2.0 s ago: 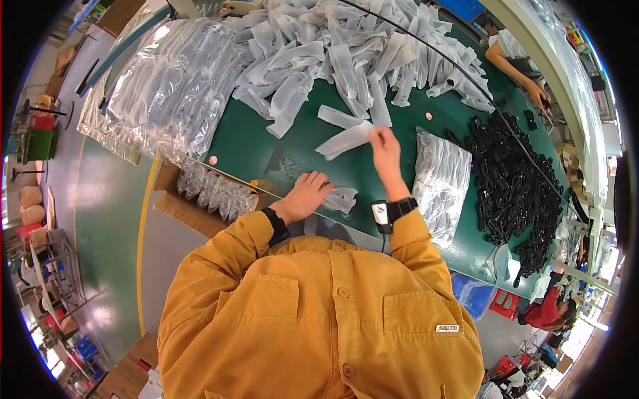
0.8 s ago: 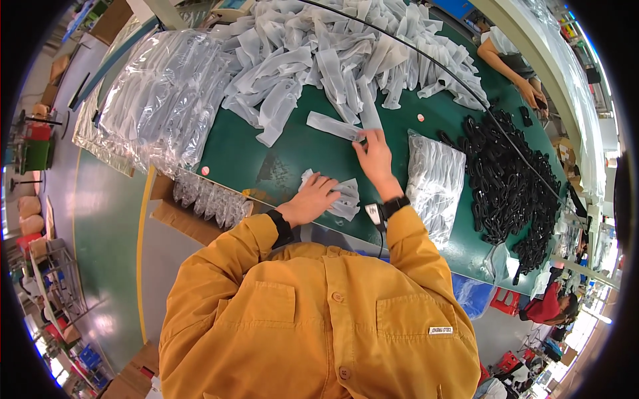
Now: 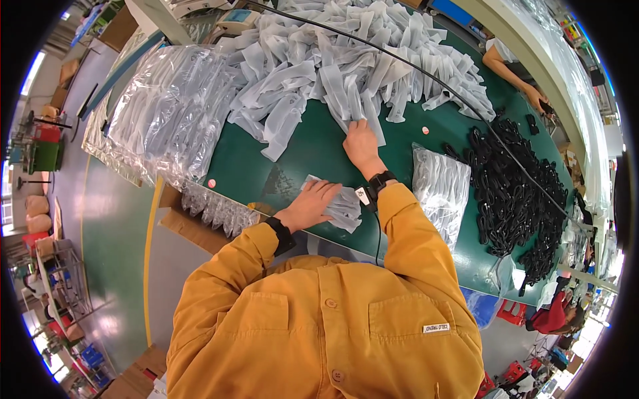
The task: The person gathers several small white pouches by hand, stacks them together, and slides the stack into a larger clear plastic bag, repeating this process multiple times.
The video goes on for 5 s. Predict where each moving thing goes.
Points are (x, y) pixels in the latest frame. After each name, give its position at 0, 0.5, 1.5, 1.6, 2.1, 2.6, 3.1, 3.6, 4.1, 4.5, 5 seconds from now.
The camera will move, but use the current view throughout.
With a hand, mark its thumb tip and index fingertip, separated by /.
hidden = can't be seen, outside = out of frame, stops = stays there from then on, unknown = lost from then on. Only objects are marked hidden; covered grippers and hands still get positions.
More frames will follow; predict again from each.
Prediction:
stack of white pouches: (336, 203) (337, 194) (418, 252) (435, 281) (427, 244) (436, 222) hidden hidden hidden hidden hidden
white pouch: (341, 116) (341, 181) hidden hidden hidden hidden hidden hidden hidden hidden hidden
stack of white pouches: hidden hidden hidden hidden hidden hidden (371, 134) (314, 180) (318, 178) (324, 190) (319, 194)
white pouch: hidden hidden hidden hidden hidden hidden (335, 105) (328, 105) (347, 139) (320, 150) (307, 176)
left hand: (328, 220)/(340, 195) (325, 207)/(341, 183) (405, 248)/(426, 222) (415, 256)/(436, 238) (433, 240)/(432, 238) (419, 237)/(424, 231) (367, 150)/(361, 148) (293, 188)/(293, 182) (305, 191)/(308, 173) (312, 200)/(314, 187) (318, 197)/(321, 190)
right hand: (350, 137)/(354, 132) (351, 194)/(350, 175) (405, 274)/(430, 262) (417, 294)/(441, 290) (414, 255)/(438, 250) (434, 229)/(461, 225) (455, 236)/(460, 231) (329, 124)/(339, 118) (345, 125)/(339, 126) (318, 152)/(321, 145) (330, 188)/(328, 171)

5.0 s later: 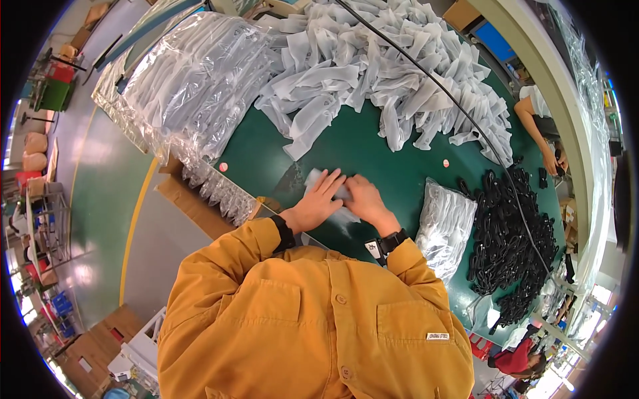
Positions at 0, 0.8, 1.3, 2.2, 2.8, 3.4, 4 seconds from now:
stack of white pouches: (334, 204) (327, 207) (330, 209) (322, 213) (331, 212) (355, 227) (366, 217)
white pouch: (310, 130) (311, 142) (350, 168) (322, 179) (334, 209) hidden hidden
white pouch: hidden (332, 126) (383, 210) (389, 214) (382, 207) (358, 222) hidden
white pouch: hidden hidden (408, 201) (396, 197) (396, 197) (394, 191) (375, 209)
left hand: (333, 207)/(338, 201) (322, 214)/(333, 202) (319, 216)/(334, 204) (312, 223)/(326, 210) (312, 222)/(329, 211) (335, 236)/(358, 222) (344, 227)/(371, 207)
right hand: (344, 198)/(346, 182) (335, 153)/(336, 150) (365, 184)/(374, 176) (340, 180)/(343, 167) (390, 220)/(397, 213) (403, 199)/(410, 193) (361, 233)/(377, 212)

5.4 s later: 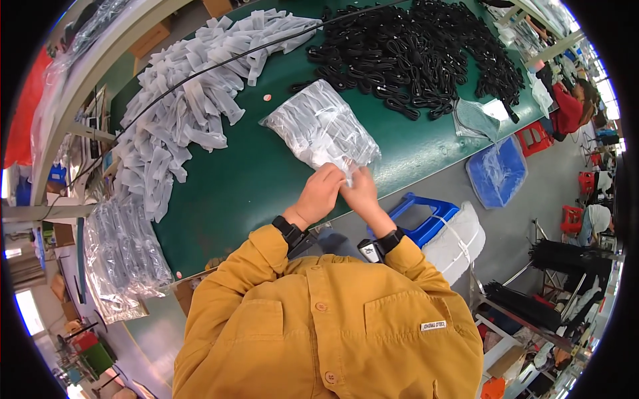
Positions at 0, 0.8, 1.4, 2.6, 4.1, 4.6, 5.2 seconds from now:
left hand: (340, 181)/(339, 178) (320, 144)/(321, 126) (320, 158)/(318, 135) (319, 193)/(318, 191) (306, 199)/(309, 189) (306, 182)/(291, 180) (302, 185)/(300, 185)
right hand: (336, 185)/(348, 160) (301, 180)/(313, 152) (338, 171)/(338, 158) (335, 173)/(337, 172) (293, 163)/(276, 147) (356, 175)/(358, 146) (381, 161)/(379, 151)

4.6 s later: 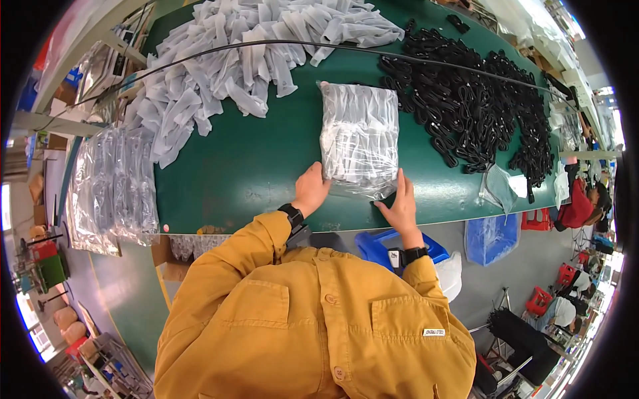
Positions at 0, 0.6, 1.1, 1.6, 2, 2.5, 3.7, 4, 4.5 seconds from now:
clear plastic bag filled with pouches: (359, 140) (368, 136) (372, 139) (273, 230) (50, 194) (97, 189) (109, 180) stops
left hand: (333, 181)/(319, 173) (329, 183)/(327, 182) (313, 177)/(323, 160) (170, 294)/(180, 297) (33, 275)/(36, 278) (74, 238)/(77, 240) (92, 236)/(94, 234) (95, 249)/(92, 247) (204, 209)/(265, 176)
right hand: (384, 195)/(398, 171) (408, 191)/(410, 181) (415, 186)/(413, 166) (327, 228)/(317, 252) (48, 260)/(50, 270) (101, 250)/(98, 254) outside outside (327, 38)/(338, 31)

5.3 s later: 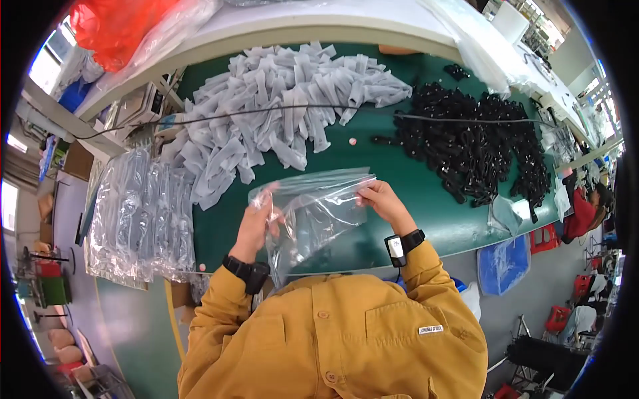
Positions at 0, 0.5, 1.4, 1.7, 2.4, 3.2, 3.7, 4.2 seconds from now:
empty clear plastic bag: (312, 214) (295, 189) (335, 195) (349, 202) (389, 191) (394, 211) stops
heap of white pouches: (280, 100) (280, 100) (280, 100) (280, 100) (280, 100) (263, 149) (291, 139) (292, 144)
left hand: (270, 197)/(279, 190) (329, 205)/(324, 199) (344, 192)/(345, 196) (344, 176)/(343, 181) (378, 221)/(375, 215) (336, 236)/(328, 196) (337, 235)/(330, 195) (334, 238)/(328, 205)
right hand: (358, 188)/(353, 187) (335, 191)/(338, 198) (373, 196)/(380, 195) (394, 198)/(400, 195) (395, 226)/(392, 213) (343, 78)/(342, 75) (336, 111)/(337, 106) (366, 93)/(365, 87)

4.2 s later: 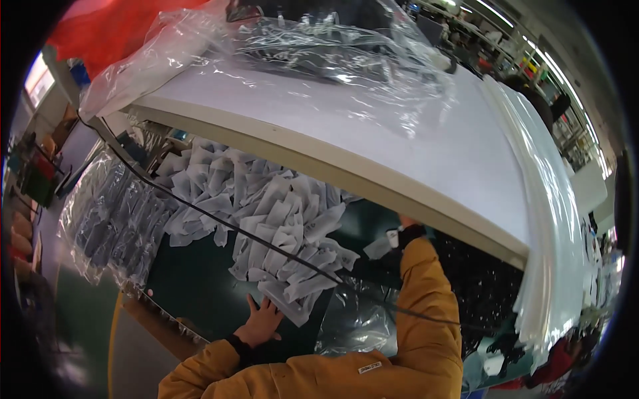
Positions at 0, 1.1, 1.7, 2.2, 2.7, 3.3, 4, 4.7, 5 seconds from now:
heap of white pouches: (280, 224) (273, 223) (252, 227) stops
stack of white pouches: hidden hidden hidden (255, 293) (233, 311) (237, 325) (259, 354) (281, 360) (281, 358)
left hand: (278, 339)/(286, 306) (279, 347)/(285, 311) (260, 321)/(257, 312) (253, 286)/(250, 278) (236, 315)/(238, 301) (233, 319)/(241, 318) (255, 365)/(253, 352) (266, 366)/(270, 363) (262, 358)/(268, 355)
right hand: (384, 197)/(386, 190) (327, 210)/(330, 200) (357, 247)/(363, 244) (281, 323)/(285, 309) (276, 298)/(274, 293) (240, 349)/(244, 333) (267, 339)/(266, 342) (302, 352)/(302, 349) (301, 356)/(293, 350)

